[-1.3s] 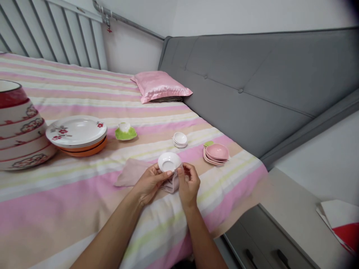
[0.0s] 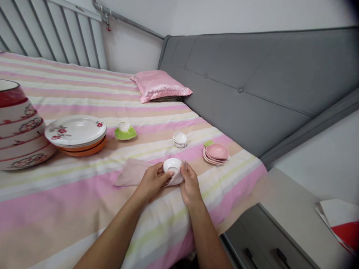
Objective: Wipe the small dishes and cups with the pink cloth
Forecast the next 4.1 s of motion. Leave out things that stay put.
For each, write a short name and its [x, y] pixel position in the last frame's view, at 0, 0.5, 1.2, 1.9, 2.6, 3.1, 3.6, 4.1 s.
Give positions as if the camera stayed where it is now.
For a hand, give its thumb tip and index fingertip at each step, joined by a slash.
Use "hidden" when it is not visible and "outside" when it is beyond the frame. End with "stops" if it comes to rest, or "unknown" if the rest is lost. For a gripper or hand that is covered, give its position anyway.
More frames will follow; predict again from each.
left hand: [175, 172]/[175, 168] [172, 166]/[173, 165] [175, 173]/[177, 164] [172, 168]/[175, 168] [173, 170]/[175, 163] [170, 165]/[173, 166] [171, 167]/[170, 163] [171, 170]/[170, 159]
right hand: [182, 165]/[178, 163] [177, 169]/[175, 163] [187, 163]/[179, 164] [173, 173]/[176, 168] [182, 167]/[178, 171] [177, 168]/[173, 170] [181, 167]/[177, 170] [180, 167]/[177, 168]

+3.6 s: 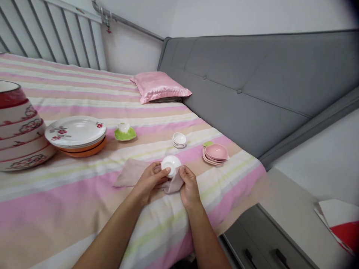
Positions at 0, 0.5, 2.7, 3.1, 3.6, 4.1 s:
right hand: [180, 168]/[176, 171] [179, 167]/[177, 169] [181, 168]/[178, 171] [175, 171]/[173, 171] [173, 172]/[173, 170] [183, 166]/[179, 168]

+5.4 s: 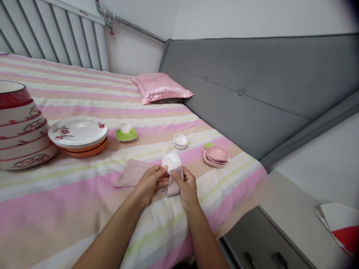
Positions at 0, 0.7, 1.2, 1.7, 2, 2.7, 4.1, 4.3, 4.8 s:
left hand: [170, 166]/[171, 170] [174, 172]/[172, 164] [171, 169]/[169, 164] [170, 166]/[169, 166] [171, 166]/[169, 170] [174, 172]/[172, 165] [171, 167]/[169, 167] stops
right hand: [173, 173]/[173, 172] [182, 168]/[178, 168] [174, 173]/[176, 170] [173, 173]/[174, 172] [174, 173]/[176, 173] [182, 168]/[179, 167] [180, 170]/[177, 168] [180, 170]/[178, 168] [171, 174]/[174, 170]

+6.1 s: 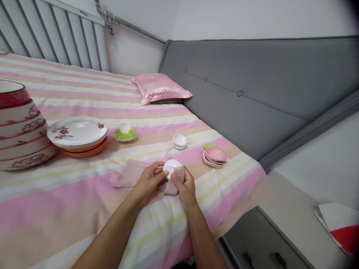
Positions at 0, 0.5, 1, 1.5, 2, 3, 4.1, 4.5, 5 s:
small white dish: [172, 167] [172, 166] [171, 165] [170, 163] [171, 163] [171, 165] [169, 164] [167, 160] [171, 164]
pink cloth: [172, 186] [174, 184] [173, 185] [170, 187] [170, 187] [172, 186] [167, 189] [164, 185] [167, 188]
left hand: [170, 171]/[171, 166] [171, 171]/[169, 165] [169, 169]/[168, 163] [168, 166]/[166, 165] [167, 166]/[165, 173] [170, 169]/[169, 171] [168, 165]/[168, 162] [167, 165]/[167, 165] [171, 169]/[173, 166]
right hand: [173, 174]/[173, 170] [187, 169]/[180, 166] [179, 170]/[177, 173] [174, 172]/[174, 175] [173, 173]/[173, 176] [175, 172]/[175, 174] [171, 176]/[168, 170] [168, 177]/[165, 166] [173, 175]/[171, 163]

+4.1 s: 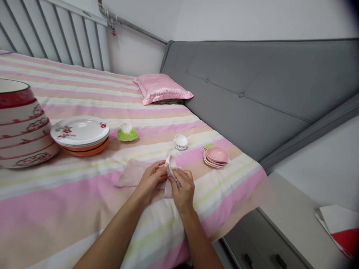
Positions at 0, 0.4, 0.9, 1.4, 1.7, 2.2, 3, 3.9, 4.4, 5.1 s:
small white dish: [171, 164] [169, 160] [173, 164] [174, 166] [172, 165] [172, 165] [177, 173] [173, 166] [176, 174] [173, 166]
pink cloth: [169, 189] [166, 185] [168, 187] [172, 186] [174, 183] [181, 184] [170, 188] stops
left hand: [170, 165]/[170, 162] [169, 165]/[169, 165] [173, 169]/[175, 166] [173, 169]/[176, 161] [170, 166]/[173, 160] [167, 163]/[173, 162] [177, 173]/[180, 167] [174, 170]/[176, 162] [178, 173]/[181, 168] [174, 170]/[175, 161]
right hand: [172, 176]/[169, 170] [169, 177]/[167, 166] [174, 175]/[173, 163] [180, 171]/[185, 166] [189, 168]/[191, 165] [207, 164]/[209, 162] [181, 171]/[178, 165] [179, 172]/[174, 168] [182, 170]/[178, 166] [176, 173]/[171, 172]

